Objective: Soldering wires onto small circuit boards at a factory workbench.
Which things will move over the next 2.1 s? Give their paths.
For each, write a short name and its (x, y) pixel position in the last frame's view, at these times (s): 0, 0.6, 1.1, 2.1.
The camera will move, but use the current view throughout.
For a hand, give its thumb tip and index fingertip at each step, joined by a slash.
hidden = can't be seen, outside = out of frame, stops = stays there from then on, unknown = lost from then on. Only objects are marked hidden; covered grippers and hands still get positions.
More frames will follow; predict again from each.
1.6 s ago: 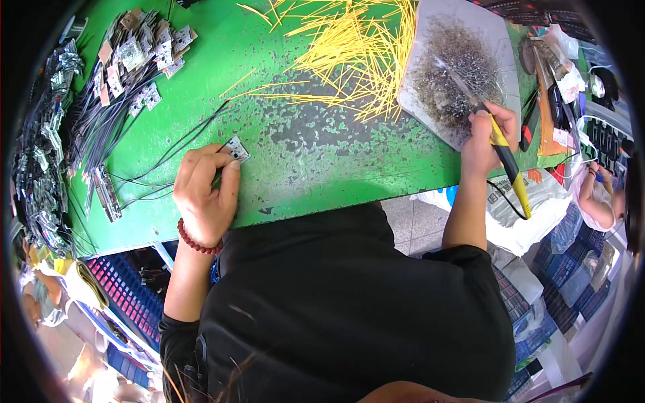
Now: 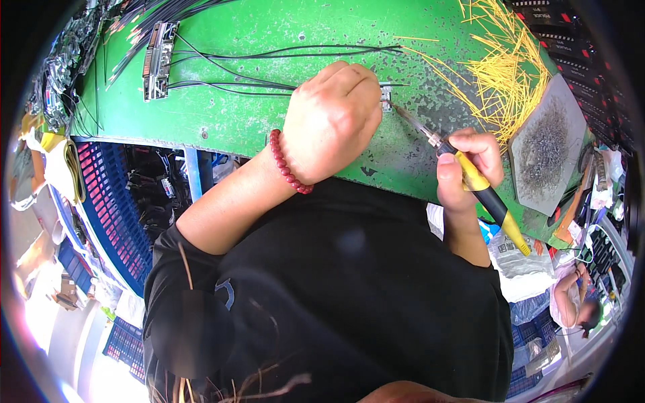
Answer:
yellow and black soldering iron: (468, 173) (470, 172) (477, 171) (466, 135)
thin black wire: (282, 87) (282, 84) (281, 84) (258, 87)
left hand: (371, 98)/(371, 98) (372, 96)/(373, 95) (372, 98)/(373, 96) (382, 84)/(380, 78)
right hand: (439, 155)/(456, 145) (441, 151)/(457, 141) (450, 154)/(466, 143) (428, 88)/(442, 69)

